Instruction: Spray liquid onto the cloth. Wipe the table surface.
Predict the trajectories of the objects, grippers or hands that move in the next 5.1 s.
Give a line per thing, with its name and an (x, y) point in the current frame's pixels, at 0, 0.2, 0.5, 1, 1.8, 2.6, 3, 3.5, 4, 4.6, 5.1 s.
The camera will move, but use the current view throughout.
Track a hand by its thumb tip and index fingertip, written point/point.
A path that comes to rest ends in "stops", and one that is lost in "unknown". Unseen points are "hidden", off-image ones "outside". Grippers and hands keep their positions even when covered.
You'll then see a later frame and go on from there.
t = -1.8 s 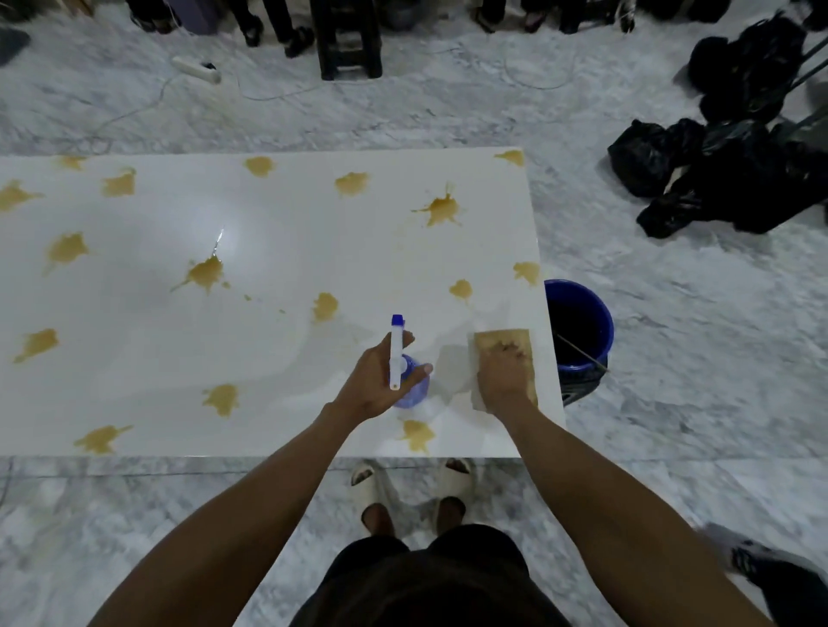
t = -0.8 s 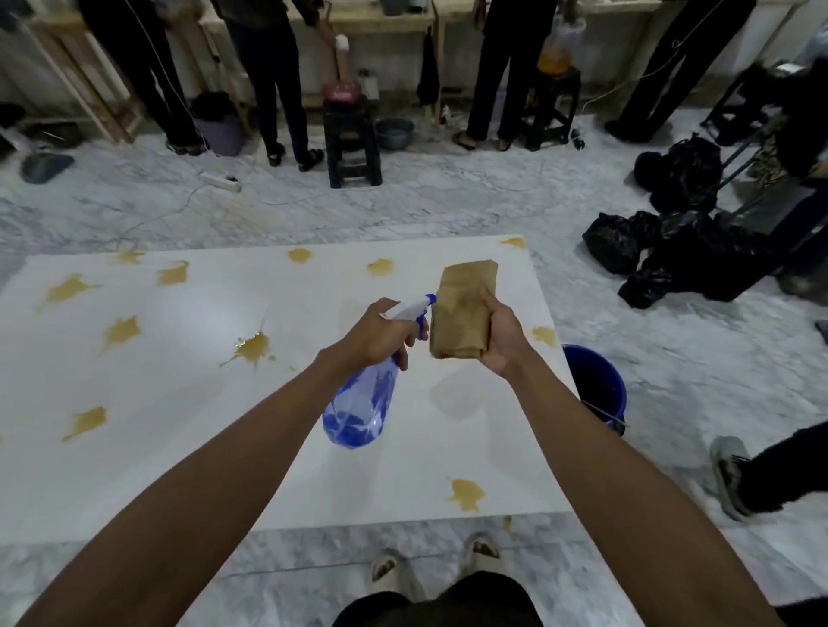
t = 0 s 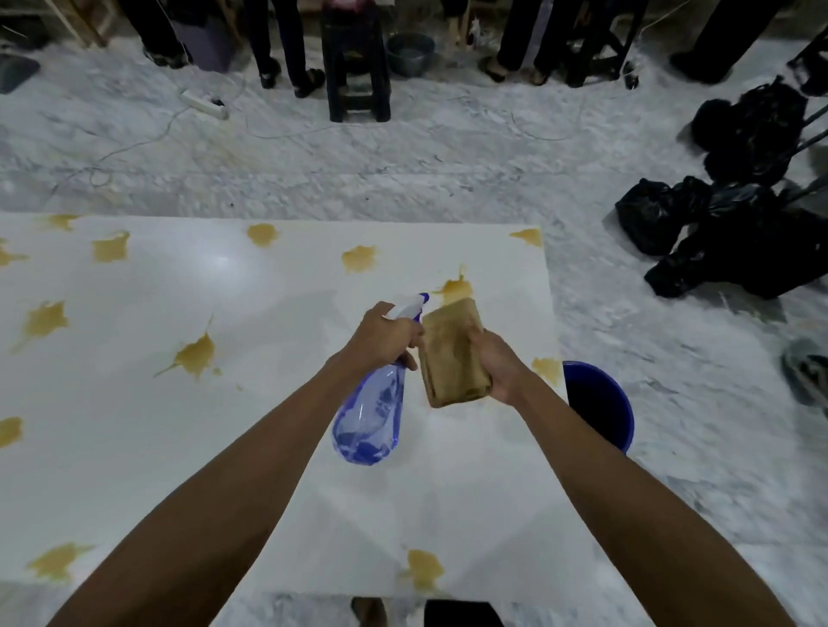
blue spray bottle: (376, 397) (386, 352) (388, 357) (365, 516) (344, 400) (238, 617) outside (166, 536) (228, 383) (216, 427) (137, 619)
folded tan cloth: (453, 353) (460, 235) (459, 267) (466, 438) (415, 254) (373, 546) (277, 597) (251, 421) (303, 237) (323, 306) (269, 547)
left hand: (415, 332)/(414, 340) (412, 279)/(414, 300) (409, 295)/(414, 306) (399, 432)/(404, 448) (365, 338)/(374, 341) (290, 524)/(295, 535) (229, 545)/(233, 555) (223, 447)/(231, 442) (260, 299)/(264, 320) (243, 364)/(253, 373) (193, 529)/(201, 529)
right hand: (462, 321)/(446, 333) (465, 251)/(462, 233) (441, 286)/(443, 266) (446, 449)/(442, 415) (412, 250)/(409, 236) (362, 560)/(363, 522) (356, 475)/(326, 467) (326, 352)/(295, 356) (335, 252)/(338, 239) (330, 323)/(330, 300) (270, 556)/(285, 515)

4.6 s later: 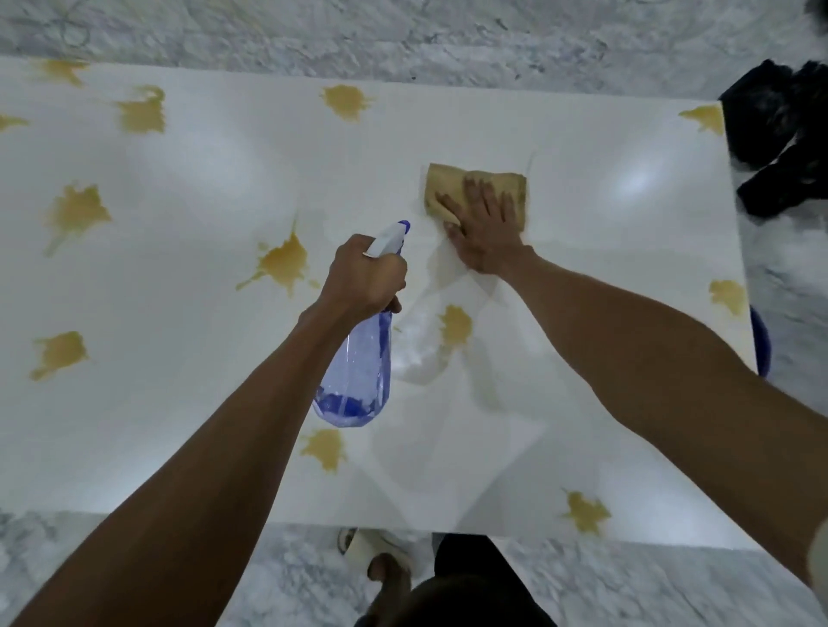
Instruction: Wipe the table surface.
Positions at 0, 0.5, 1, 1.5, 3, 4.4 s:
blue spray bottle: (358, 352) (307, 561) (256, 415) (230, 339) (35, 533) (101, 437)
folded tan cloth: (475, 197) (453, 453) (442, 240) (382, 199) (215, 320) (293, 286)
left hand: (389, 271)/(388, 284) (361, 474)/(360, 472) (300, 307)/(308, 327) (261, 244)/(271, 263) (80, 414)/(87, 424) (134, 347)/(153, 357)
right hand: (450, 225)/(446, 195) (422, 494)/(419, 447) (443, 218)/(437, 220) (358, 226)/(354, 196) (237, 285)/(203, 284) (256, 319)/(281, 298)

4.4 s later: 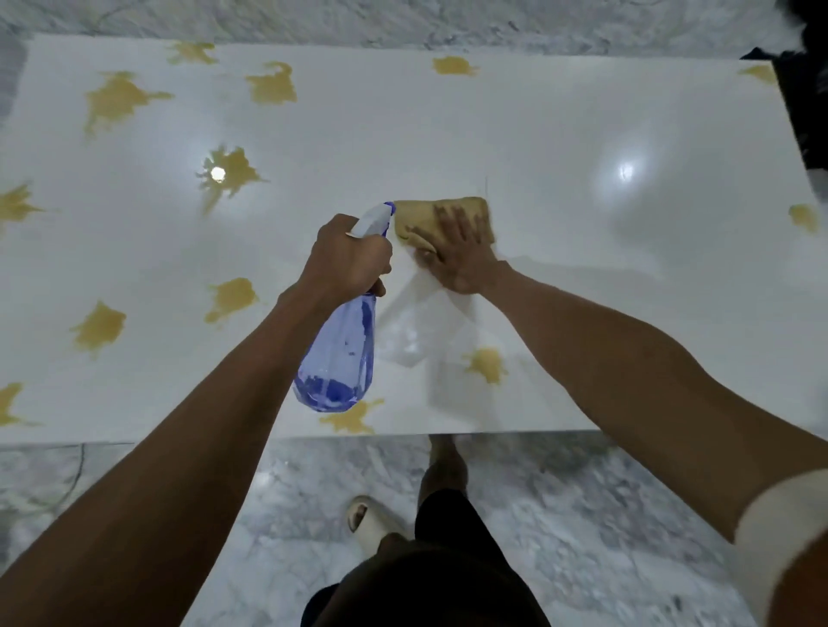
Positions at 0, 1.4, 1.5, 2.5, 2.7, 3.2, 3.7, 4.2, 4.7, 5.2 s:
blue spray bottle: (342, 336) (262, 316) (262, 284) (286, 216) (286, 250) (250, 403) (156, 364) (96, 260) (75, 199) (81, 162)
folded tan cloth: (442, 224) (384, 163) (375, 141) (389, 141) (392, 178) (401, 333) (318, 224) (227, 120) (219, 156) (276, 92)
left hand: (377, 250)/(377, 266) (325, 185)/(328, 201) (321, 160)/(322, 176) (307, 125)/(311, 146) (313, 163)/(315, 182) (302, 315)/(302, 320) (206, 251)/(223, 262) (140, 148)/(142, 172) (110, 90)/(119, 115) (108, 78)/(129, 110)
right hand: (419, 251)/(419, 242) (421, 109)/(367, 136) (408, 82)/(361, 116) (363, 157)/(369, 136) (368, 204)/(363, 177) (372, 358)/(369, 327) (349, 192)/(320, 197) (244, 62)/(219, 94) (213, 100)/(210, 133) (249, 114)/(254, 89)

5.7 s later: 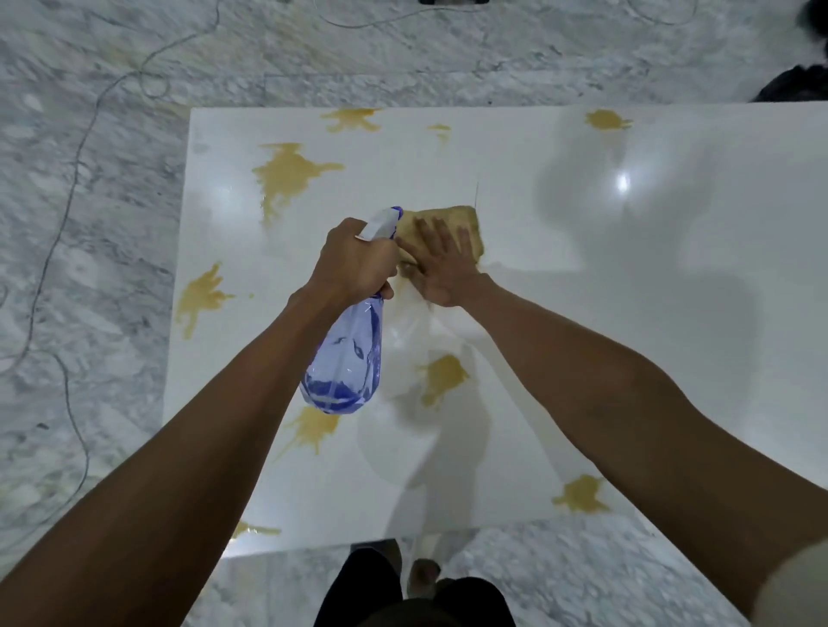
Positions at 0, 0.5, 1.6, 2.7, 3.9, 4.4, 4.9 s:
blue spray bottle: (348, 340) (363, 537) (229, 323) outside outside (114, 313) (138, 321)
folded tan cloth: (440, 234) (447, 405) (374, 180) (357, 457) (160, 339) (297, 154) (289, 184)
left hand: (381, 252)/(385, 267) (397, 430)/(404, 436) (257, 234)/(268, 247) (254, 510)/(263, 506) outside (119, 207)/(134, 233) (157, 225)/(166, 248)
right hand: (406, 268)/(402, 234) (421, 461)/(409, 432) (346, 212)/(345, 184) (323, 477)/(325, 444) (161, 288)/(148, 300) (269, 170)/(268, 143) (262, 215)/(260, 188)

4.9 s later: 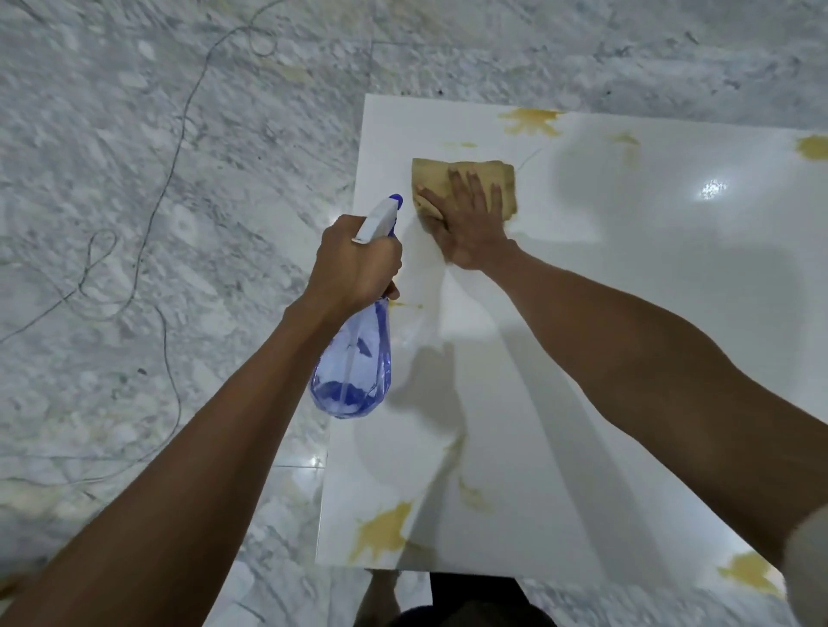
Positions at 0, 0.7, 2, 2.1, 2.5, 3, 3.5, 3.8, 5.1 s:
blue spray bottle: (354, 340) (303, 581) (347, 338) (352, 316) (327, 310) (306, 411) outside outside (211, 225)
folded tan cloth: (463, 190) (452, 419) (456, 205) (458, 117) (454, 154) (435, 266) (411, 433) (397, 481) (342, 161)
left hand: (384, 243)/(385, 266) (348, 494)/(350, 498) (389, 208)/(391, 244) (383, 198)/(380, 234) (347, 216)/(351, 220) (345, 297)/(348, 313) (286, 530)/(294, 546) (239, 582)/(257, 586) (263, 128)/(258, 140)
right hand: (431, 221)/(429, 190) (417, 453)/(411, 406) (469, 158)/(445, 180) (459, 128)/(457, 127) (421, 181)/(424, 156) (402, 299)/(402, 267) (397, 453)/(388, 423) (470, 459)/(403, 434) (377, 105)/(331, 130)

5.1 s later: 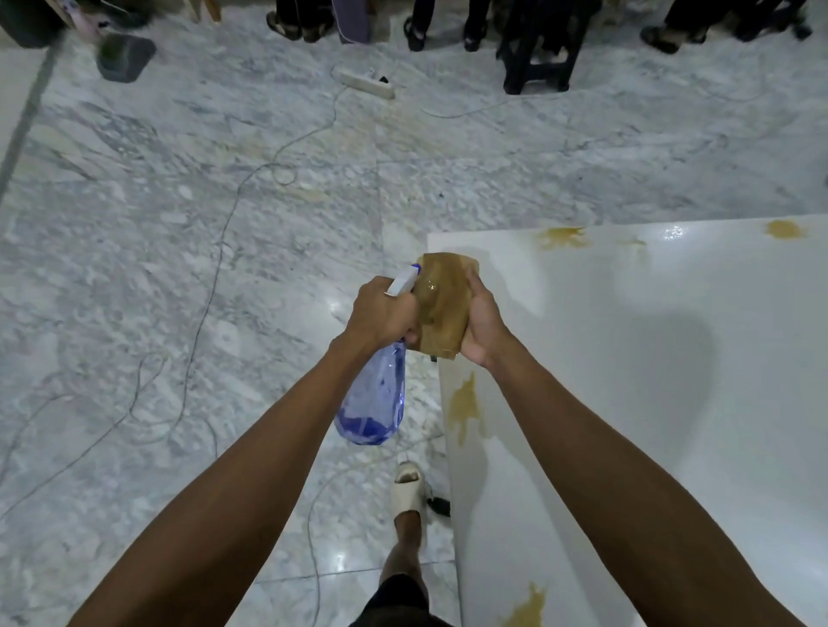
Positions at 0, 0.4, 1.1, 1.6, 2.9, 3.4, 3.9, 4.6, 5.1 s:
blue spray bottle: (375, 379) (381, 347) (364, 391) (382, 527) outside outside outside (346, 380) (332, 362)
folded tan cloth: (442, 304) (457, 206) (453, 267) (467, 369) outside outside (467, 555) (447, 298) (436, 249)
left hand: (406, 301)/(409, 312) (408, 273)/(412, 284) (390, 315)/(389, 333) (411, 445)/(410, 449) outside outside outside (380, 292)/(384, 307) (346, 295)/(350, 308)
right hand: (472, 265)/(428, 280) (458, 203)/(450, 207) (431, 285)/(428, 263) (443, 395)/(436, 364) outside outside (530, 532)/(454, 512) (459, 258)/(446, 272) (408, 263)/(415, 247)

